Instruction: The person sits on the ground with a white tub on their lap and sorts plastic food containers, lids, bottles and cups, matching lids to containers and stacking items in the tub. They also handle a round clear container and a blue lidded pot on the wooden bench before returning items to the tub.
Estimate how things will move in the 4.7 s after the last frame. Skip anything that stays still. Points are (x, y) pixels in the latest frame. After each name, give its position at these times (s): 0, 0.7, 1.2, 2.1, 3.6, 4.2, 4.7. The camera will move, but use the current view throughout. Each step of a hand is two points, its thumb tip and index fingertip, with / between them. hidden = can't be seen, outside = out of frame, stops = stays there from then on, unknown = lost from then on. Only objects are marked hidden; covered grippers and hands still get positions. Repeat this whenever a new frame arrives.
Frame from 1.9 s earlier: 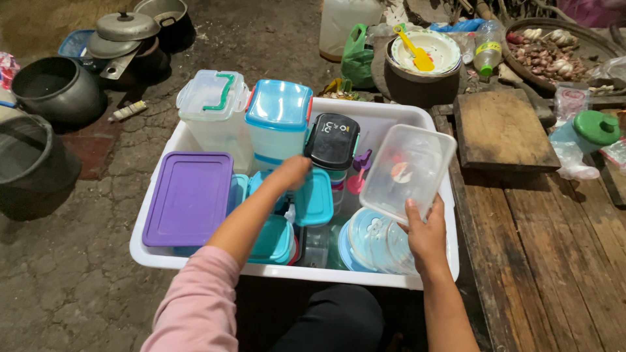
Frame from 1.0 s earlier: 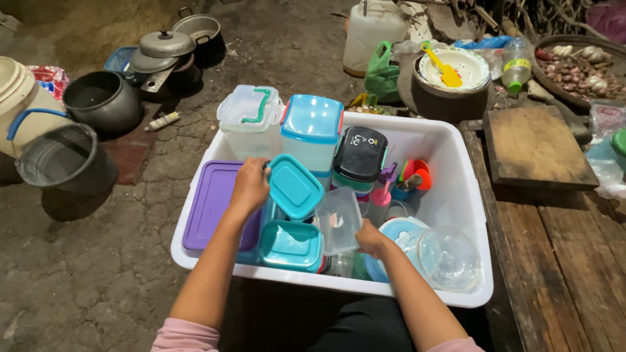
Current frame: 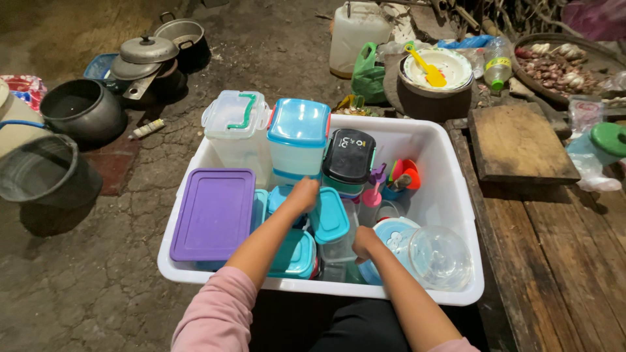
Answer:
clear rectangular container: (339, 240) (339, 250) (338, 247) (331, 230) (332, 239) (334, 239) (328, 230)
small container with teal lid: (329, 214) (341, 227) (340, 224) (355, 223) (333, 214) (338, 211) (339, 222)
left hand: (312, 194)/(315, 190) (344, 202)/(341, 202) (334, 196)/(322, 200) (315, 198)/(317, 194) (308, 226)/(309, 223) (307, 235)/(308, 232) (305, 238)/(307, 235)
right hand: (361, 262)/(365, 251) (351, 235)/(357, 229) (341, 243)/(360, 212) (371, 238)/(373, 217) (344, 220)/(346, 230) (343, 228)/(342, 234) (346, 229)/(346, 235)

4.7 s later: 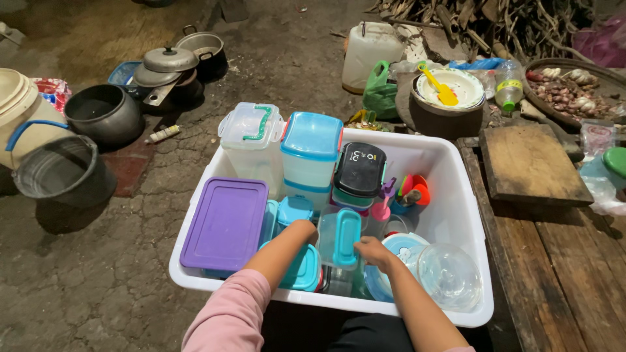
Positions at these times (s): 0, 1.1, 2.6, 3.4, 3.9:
clear rectangular container: (335, 242) (340, 255) (344, 260) stops
left hand: (311, 249)/(313, 247) (310, 238)/(312, 235) (403, 232)/(397, 224) (415, 266)/(408, 233) outside
right hand: (353, 243)/(352, 249) (351, 235)/(354, 238) (432, 250)/(450, 227) (424, 300)/(450, 249) outside

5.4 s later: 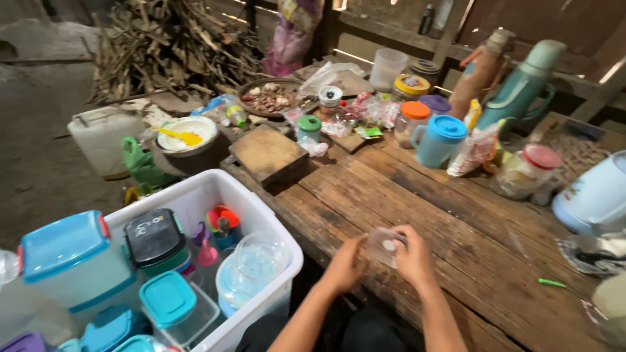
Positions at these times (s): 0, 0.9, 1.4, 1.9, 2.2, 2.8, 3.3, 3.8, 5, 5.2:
clear rectangular container: (188, 315) (188, 315) (188, 315) (188, 315) (188, 315) (188, 315) (188, 315) (195, 303) (199, 307) (199, 307)
small container with teal lid: (168, 297) (168, 297) (168, 297) (185, 293) (179, 294) (172, 296) (171, 293) (176, 285) (165, 290) (166, 290)
small clear square container: (385, 246) (234, 232) (242, 234) (203, 254) (208, 270) (209, 299) hidden hidden hidden hidden
left hand: (368, 260)/(365, 234) (218, 241)/(216, 235) (218, 236)/(227, 241) (182, 265)/(171, 265) (184, 275)/(173, 278) (177, 280)/(168, 284) (175, 280)/(170, 286) (181, 274)/(174, 284) (193, 260)/(181, 252) (180, 272)/(173, 256)
right hand: (395, 240)/(394, 230) (259, 227)/(258, 223) (263, 225)/(259, 220) (224, 251)/(224, 243) (222, 263)/(224, 263) (231, 294)/(232, 294) (228, 305)/(212, 299) (228, 309)/(208, 307) (210, 282)/(200, 280) (205, 283)/(184, 276)

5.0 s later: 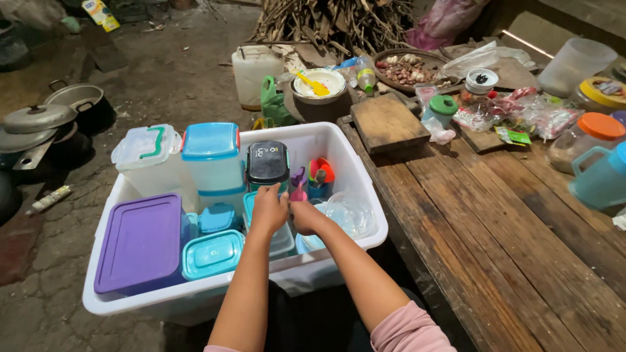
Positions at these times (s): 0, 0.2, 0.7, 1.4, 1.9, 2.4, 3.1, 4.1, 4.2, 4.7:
blue lidded pitcher: (604, 179) (604, 179) (604, 179) (604, 179) (604, 179) (624, 178) (512, 166) (314, 153) (315, 159) (320, 154)
left hand: (285, 193)/(278, 183) (272, 199)/(272, 183) (294, 185)/(291, 172) (472, 256)/(473, 233) (480, 233)/(488, 219) (484, 236)/(488, 221) (460, 204)/(460, 193) (291, 153)/(296, 158) (307, 164)/(294, 159) (322, 182)/(296, 144)
right hand: (292, 218)/(285, 212) (287, 217)/(274, 203) (301, 202)/(298, 199) (520, 222)/(524, 219) (552, 194)/(564, 189) (556, 161)/(583, 160) (560, 166)/(538, 178) (361, 134)/(344, 143) (359, 138)/(344, 147) (354, 144)/(351, 149)

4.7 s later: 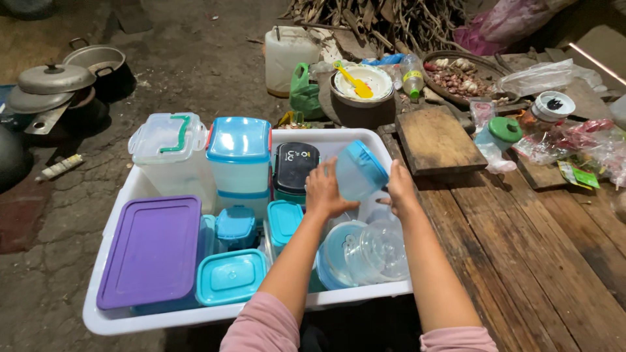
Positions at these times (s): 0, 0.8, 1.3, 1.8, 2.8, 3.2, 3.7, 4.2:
round clear container: (383, 250) (383, 250) (383, 250) (383, 250) (383, 250) (383, 250) (368, 245) (368, 242)
blue lidded pitcher: (359, 171) (367, 198) (362, 201) (361, 205) (349, 210) stops
left hand: (357, 204)/(333, 156) (349, 222)/(353, 176) (343, 223)/(352, 181) (346, 215)/(362, 194) (329, 189)/(336, 185) (308, 193)/(304, 192) (330, 232)/(335, 225) (355, 252)/(350, 251)
right hand: (396, 162)/(389, 165) (383, 191)/(383, 193) (372, 200)/(376, 194) (369, 202)/(374, 196) (360, 175)/(357, 180) (357, 192)/(352, 177) (369, 245)/(381, 204) (376, 256)/(378, 216)

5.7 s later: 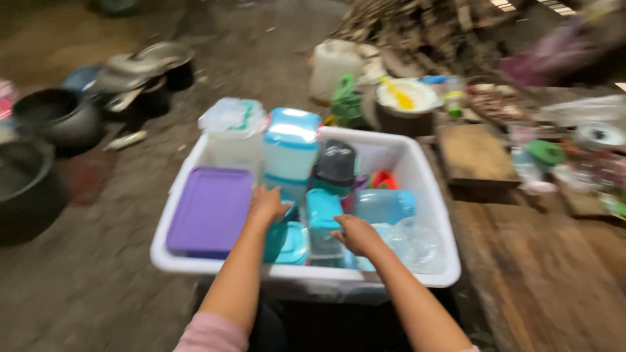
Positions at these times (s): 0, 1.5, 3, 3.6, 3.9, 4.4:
small container with teal lid: (324, 209) (320, 209) (272, 218) stops
left hand: (290, 205)/(277, 187) (280, 228)/(277, 230) (310, 210)/(305, 204) (333, 232)/(331, 230) (333, 235)/(329, 235) (332, 217)/(328, 218)
right hand: (332, 233)/(335, 218) (311, 230)/(336, 199) (328, 238)/(337, 214) (323, 239)/(332, 230) (327, 242)/(345, 246) (335, 239)/(343, 238)

